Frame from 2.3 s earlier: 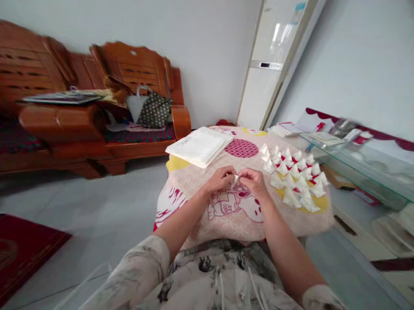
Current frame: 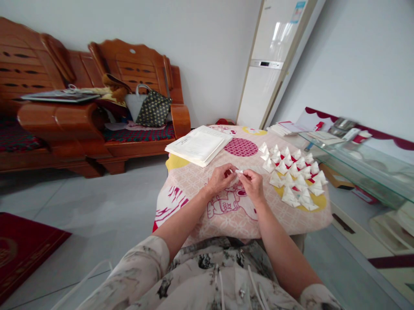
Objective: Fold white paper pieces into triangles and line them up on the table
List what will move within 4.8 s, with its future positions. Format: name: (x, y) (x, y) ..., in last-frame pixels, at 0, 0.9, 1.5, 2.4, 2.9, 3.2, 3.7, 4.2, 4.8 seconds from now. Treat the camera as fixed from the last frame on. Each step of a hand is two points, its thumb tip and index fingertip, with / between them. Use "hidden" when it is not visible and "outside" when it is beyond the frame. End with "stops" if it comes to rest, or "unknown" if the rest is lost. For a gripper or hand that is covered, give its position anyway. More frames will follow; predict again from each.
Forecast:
left hand: (236, 173)/(236, 173) (238, 173)/(237, 175) (237, 170)/(233, 174) (228, 163)/(233, 162) (233, 176)/(233, 170) (226, 168)/(225, 167) (235, 173)/(234, 174) (239, 177)/(239, 176) (243, 182)/(239, 176)
right hand: (238, 174)/(242, 181) (240, 175)/(244, 182) (239, 174)/(237, 177) (245, 174)/(245, 175) (254, 175)/(255, 173) (244, 179)/(244, 176) (245, 175)/(242, 166) (242, 177)/(241, 176) (244, 176)/(243, 177)

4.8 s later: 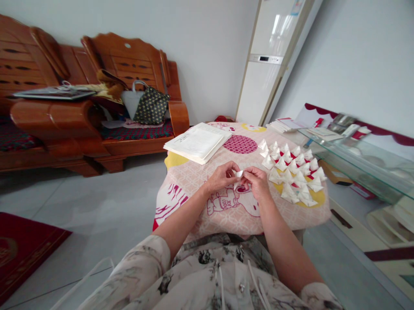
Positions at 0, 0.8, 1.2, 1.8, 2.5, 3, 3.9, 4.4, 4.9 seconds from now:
left hand: (242, 179)/(238, 173) (240, 173)/(237, 173) (240, 174)/(237, 174) (239, 175)/(238, 175) (240, 175)/(238, 176) (239, 173)/(241, 171) (236, 167)/(232, 171) (236, 168)/(232, 172) (244, 186)/(241, 180)
right hand: (243, 173)/(243, 174) (241, 173)/(241, 175) (239, 173)/(241, 176) (240, 174)/(242, 177) (241, 176)/(242, 179) (238, 175)/(240, 176) (243, 170)/(238, 172) (248, 166)/(244, 173) (247, 167)/(245, 171)

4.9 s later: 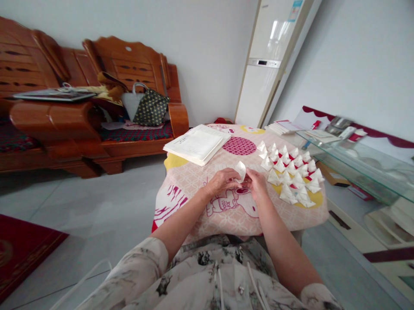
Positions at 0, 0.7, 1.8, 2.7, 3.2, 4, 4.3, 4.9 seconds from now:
small folded white paper: (240, 171) (242, 175) (233, 170) (232, 167) (235, 167) (232, 174) (232, 174) (234, 181)
left hand: (243, 187)/(241, 181) (237, 183)/(239, 184) (236, 172)/(230, 179) (234, 170)/(232, 172) (234, 170)/(232, 170) (232, 169)/(227, 172) (233, 171)/(226, 173) (237, 177)/(231, 179)
right hand: (246, 169)/(244, 173) (245, 176)/(242, 177) (235, 178)/(235, 180) (236, 175)/(234, 180) (234, 176)/(235, 181) (237, 174)/(237, 180) (237, 174)/(235, 177) (237, 175)/(237, 176)

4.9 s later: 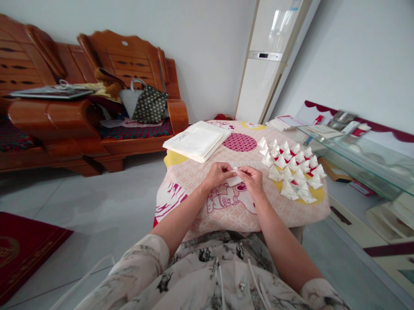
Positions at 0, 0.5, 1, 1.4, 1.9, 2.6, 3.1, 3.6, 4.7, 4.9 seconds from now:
left hand: (238, 174)/(231, 176) (238, 172)/(231, 174) (238, 173)/(231, 173) (237, 172)/(235, 173) (229, 164)/(226, 167) (230, 165)/(227, 168) (229, 164)/(230, 165) (235, 178)/(233, 174) (236, 171)/(230, 175) (238, 173)/(231, 178)

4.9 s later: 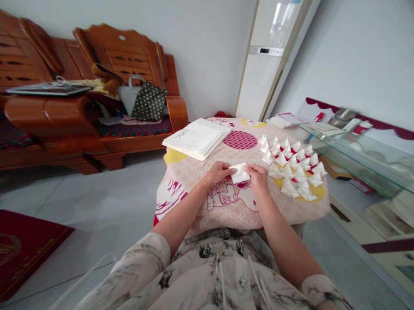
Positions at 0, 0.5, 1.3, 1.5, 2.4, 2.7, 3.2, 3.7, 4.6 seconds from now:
small folded white paper: (239, 173) (239, 174) (231, 172) (231, 167) (234, 166) (233, 168) (233, 167) (232, 170) (231, 173)
left hand: (239, 171)/(231, 176) (239, 173)/(232, 178) (236, 167)/(229, 170) (235, 164)/(231, 164) (230, 167)/(232, 171) (228, 173)/(231, 167) (231, 169)/(231, 171) (230, 168)/(229, 173) (227, 168)/(225, 172)
right hand: (244, 167)/(244, 169) (243, 168)/(243, 171) (236, 166)/(238, 172) (237, 165)/(240, 168) (234, 175)/(236, 178) (241, 171)/(236, 170) (238, 167)/(238, 172) (236, 170)/(238, 174) (236, 170)/(238, 174)

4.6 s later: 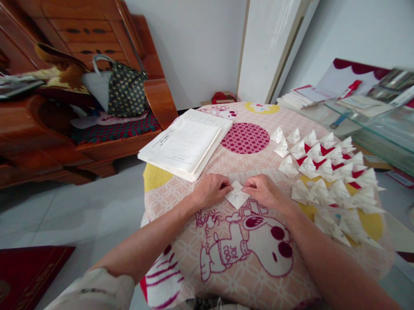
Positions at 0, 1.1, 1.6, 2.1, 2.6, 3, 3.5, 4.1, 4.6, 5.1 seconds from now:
right hand: (243, 189)/(247, 195) (248, 191)/(250, 196) (248, 191)/(250, 194) (249, 192)/(250, 193) (239, 191)/(237, 192) (239, 191)/(238, 193) (238, 193)/(239, 193) (238, 193)/(238, 192) (233, 191)/(238, 191) (229, 190)/(237, 189)

